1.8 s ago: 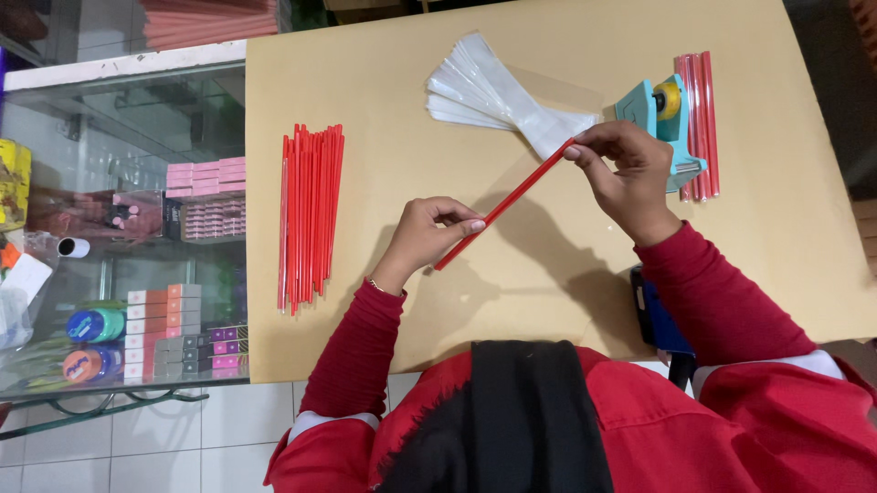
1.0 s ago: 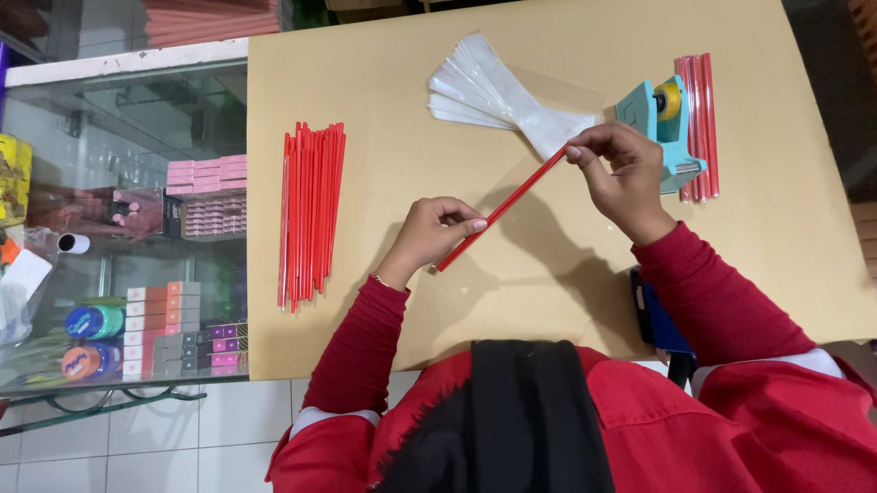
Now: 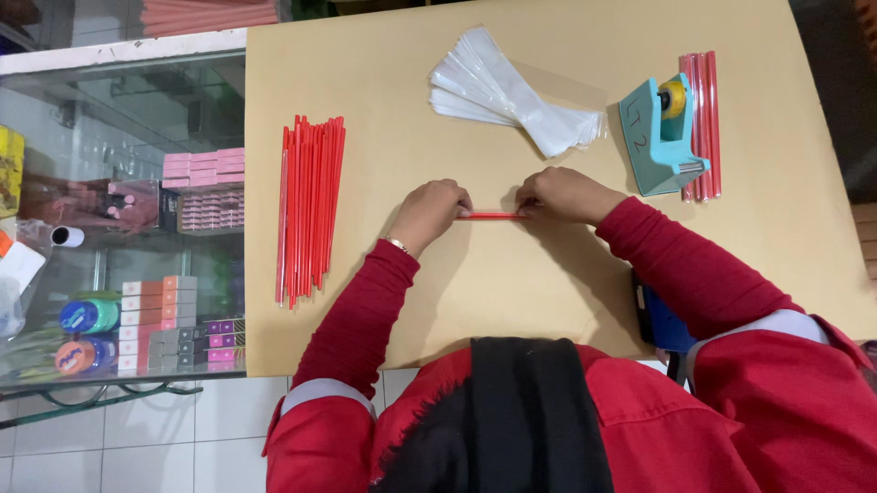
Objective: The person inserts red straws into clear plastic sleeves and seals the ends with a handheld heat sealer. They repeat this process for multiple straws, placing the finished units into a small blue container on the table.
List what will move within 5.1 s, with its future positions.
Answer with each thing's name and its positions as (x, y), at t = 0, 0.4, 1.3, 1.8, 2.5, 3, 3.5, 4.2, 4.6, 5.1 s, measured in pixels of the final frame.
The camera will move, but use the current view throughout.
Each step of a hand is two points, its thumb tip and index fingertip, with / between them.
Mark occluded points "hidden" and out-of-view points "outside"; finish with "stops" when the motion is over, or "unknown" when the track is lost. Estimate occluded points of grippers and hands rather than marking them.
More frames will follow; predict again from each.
left hand: (464, 214)/(464, 214) (450, 219)/(450, 218) (447, 219)/(444, 218) (446, 222)/(449, 221) (451, 231)/(444, 226) (443, 230)/(441, 230) (447, 225)/(447, 223) (448, 212)/(451, 208) (448, 205)/(448, 203) (445, 206)/(451, 201)
right hand: (523, 214)/(524, 211) (527, 213)/(527, 209) (527, 213)/(531, 209) (529, 213)/(533, 211) (523, 216)/(528, 214) (526, 218)/(530, 215) (521, 207)/(521, 203) (522, 209)/(519, 204) (520, 203)/(516, 196) (520, 203)/(512, 199)

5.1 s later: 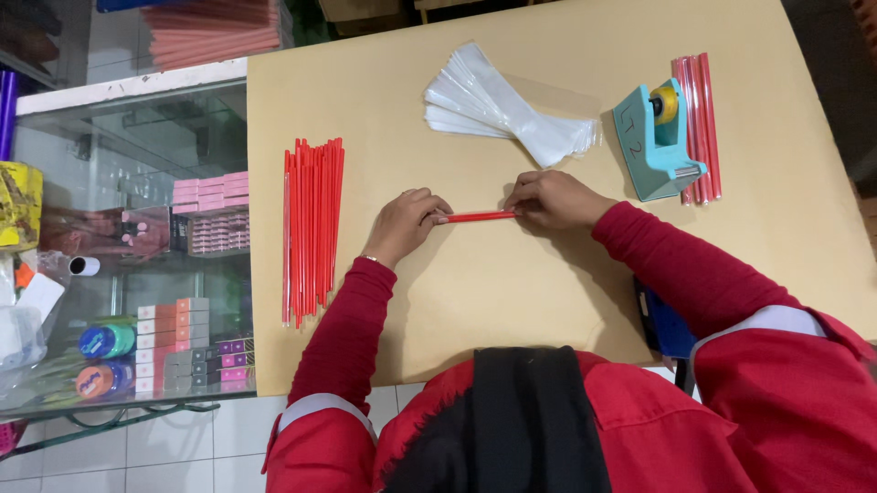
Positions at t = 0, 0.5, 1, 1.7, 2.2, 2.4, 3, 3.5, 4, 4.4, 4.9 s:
red straws in a clear plastic sleeve: (481, 216) (479, 216) (478, 215) (476, 218) (478, 206) (485, 205) (495, 234) (498, 238) (495, 202) (500, 205) (498, 209)
left hand: (442, 218)/(446, 214) (442, 216)/(441, 221) (439, 217)/(440, 221) (430, 227)/(439, 228) (430, 230)/(443, 227) (447, 239)/(449, 222) (469, 257)/(480, 264) (479, 272)/(487, 268) (486, 244)/(488, 229) (488, 250)/(490, 237) (490, 250)/(490, 237)
right hand: (515, 213)/(507, 209) (514, 214)/(514, 213) (512, 214)/(517, 215) (517, 217)/(514, 212) (512, 195)/(524, 194) (516, 178)/(529, 177) (504, 213)/(514, 210) (506, 218)/(508, 222) (482, 234)/(498, 181) (488, 221)/(498, 206) (506, 170)/(515, 170)

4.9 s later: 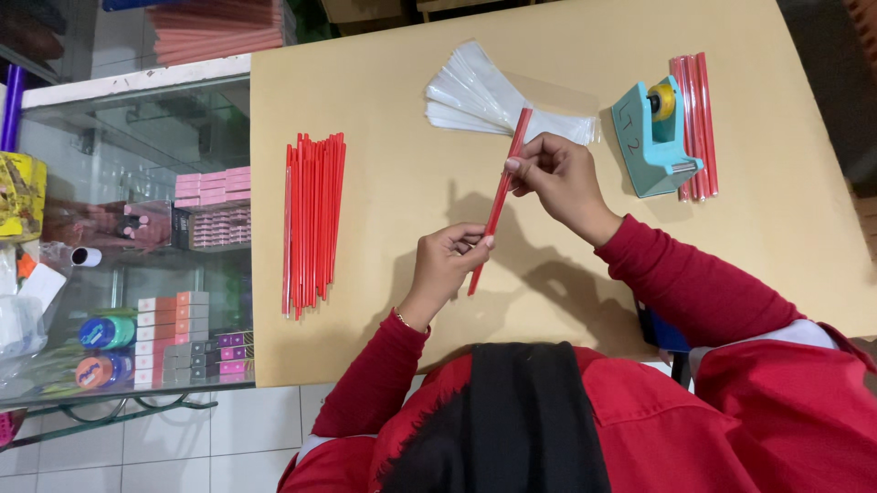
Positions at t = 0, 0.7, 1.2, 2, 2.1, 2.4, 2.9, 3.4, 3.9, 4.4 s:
red straws in a clear plastic sleeve: (499, 201) (525, 206) (527, 198) (527, 204) (528, 199) (532, 188) (530, 179) (529, 179) (530, 179) (533, 187)
left hand: (490, 243)/(490, 230) (511, 241)/(513, 230) (520, 233)/(523, 226) (522, 239)/(525, 231) (525, 236)/(525, 227) (533, 234)/(531, 222) stops
right hand: (507, 162)/(515, 163) (553, 143)/(550, 161) (690, 152)/(690, 159) (704, 182)/(693, 183) (689, 182)/(688, 184) (662, 200)/(674, 196) (562, 221)/(562, 213) (540, 206)/(541, 203) (528, 207)/(537, 204) (529, 205)/(540, 203)

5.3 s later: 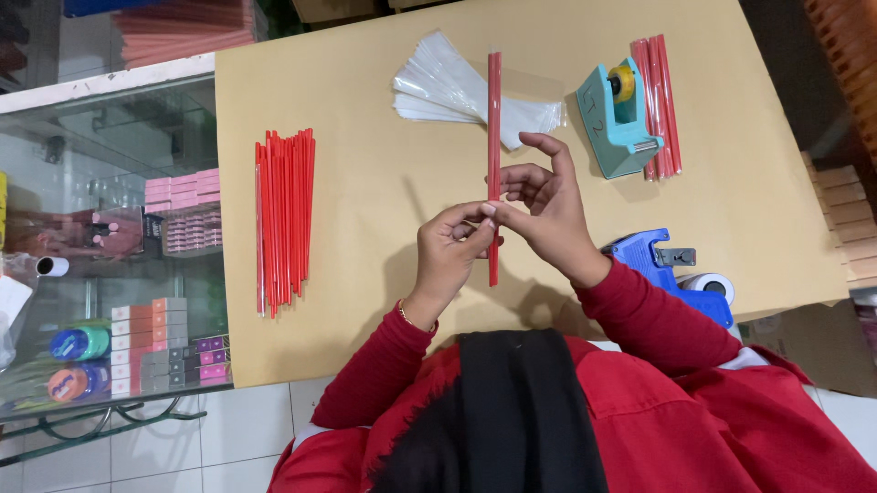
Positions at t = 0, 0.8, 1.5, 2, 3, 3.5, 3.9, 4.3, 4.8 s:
red straws in a clear plastic sleeve: (493, 167) (487, 155) (508, 172) (503, 179) (468, 174) (410, 165) (409, 157) (425, 141) (415, 135)
left hand: (493, 222)/(494, 208) (498, 218)/(484, 193) (514, 244)/(507, 218) (502, 241)/(500, 215) (478, 203)/(456, 165) (427, 178)/(425, 168) (445, 191)/(435, 170) (467, 212)/(467, 204) (460, 206)/(454, 204)
right hand: (484, 208)/(524, 138) (498, 174)/(497, 173) (514, 184)/(508, 151) (503, 192)/(487, 163) (473, 213)/(462, 209) (473, 234)/(479, 221) (481, 228)/(478, 223) (480, 225)/(476, 209) (659, 122)/(656, 120)

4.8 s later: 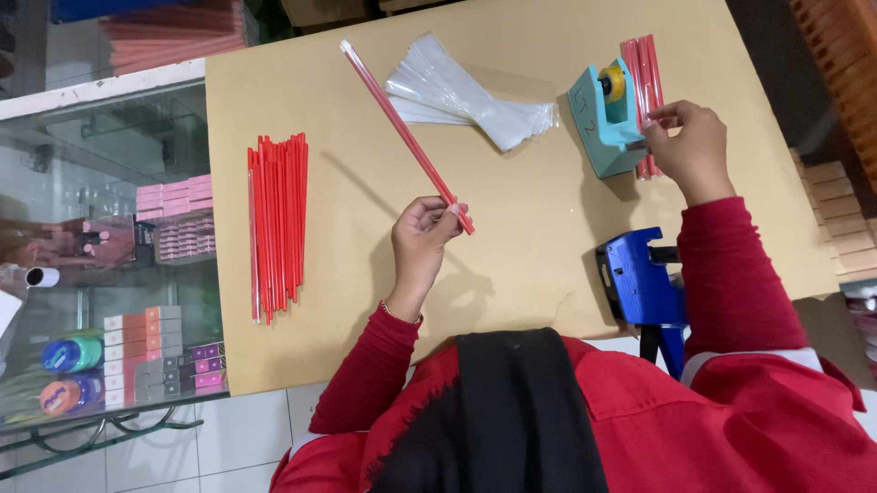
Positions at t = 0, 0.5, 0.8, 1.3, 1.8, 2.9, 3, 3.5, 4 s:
red straws in a clear plastic sleeve: (408, 138) (424, 139) (410, 137) (420, 117) (423, 117) (458, 111) (459, 109) (441, 110) (441, 110)
left hand: (455, 208)/(448, 206) (464, 208)/(458, 209) (450, 202)/(449, 199) (470, 207)/(467, 194) (473, 213)/(468, 200) (483, 219)/(477, 203) (478, 218)/(471, 201) stops
right hand: (650, 121)/(648, 119) (640, 127)/(639, 133) (651, 157)/(643, 160) (584, 187)/(584, 187) (497, 195)/(496, 193) (473, 169)/(498, 120) (487, 161)/(504, 121) (475, 195)/(472, 193) (468, 201)/(469, 197)

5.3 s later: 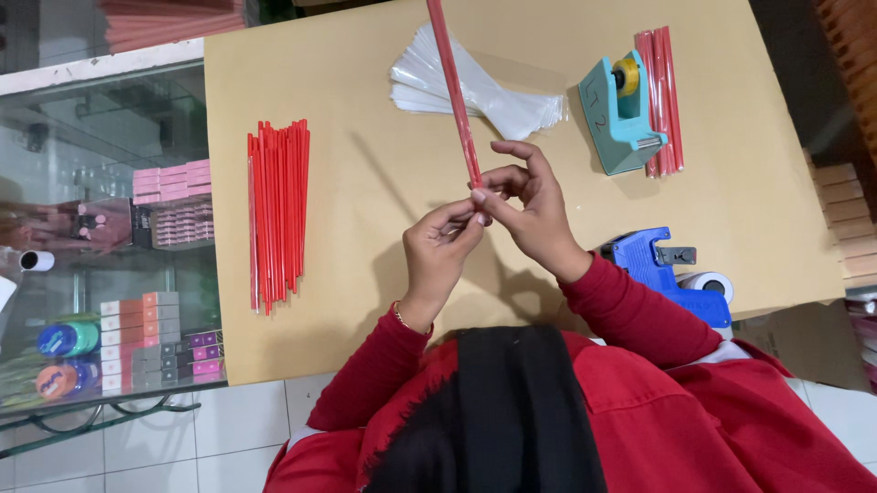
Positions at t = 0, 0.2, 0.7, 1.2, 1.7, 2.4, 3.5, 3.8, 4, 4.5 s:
red straws in a clear plastic sleeve: (456, 99) (472, 99) (374, 150) (370, 210) (375, 227) (368, 214) (441, 173) (450, 177) (458, 184) (460, 186)
left hand: (484, 216)/(481, 197) (488, 224)/(487, 203) (451, 185)/(449, 179) (468, 208)/(437, 202) (459, 211)/(425, 210) (448, 202)/(419, 203) (438, 170)/(436, 153) (452, 169)/(445, 144) (459, 178)/(457, 164) (462, 180)/(459, 167)
right hand: (474, 196)/(494, 147) (479, 203)/(499, 147) (474, 232)/(484, 154) (490, 213)/(538, 133) (501, 202)/(475, 215) (492, 200)/(486, 184) (526, 167)/(527, 153) (666, 116)/(670, 115) (651, 123)/(653, 131) (666, 147)/(657, 151)

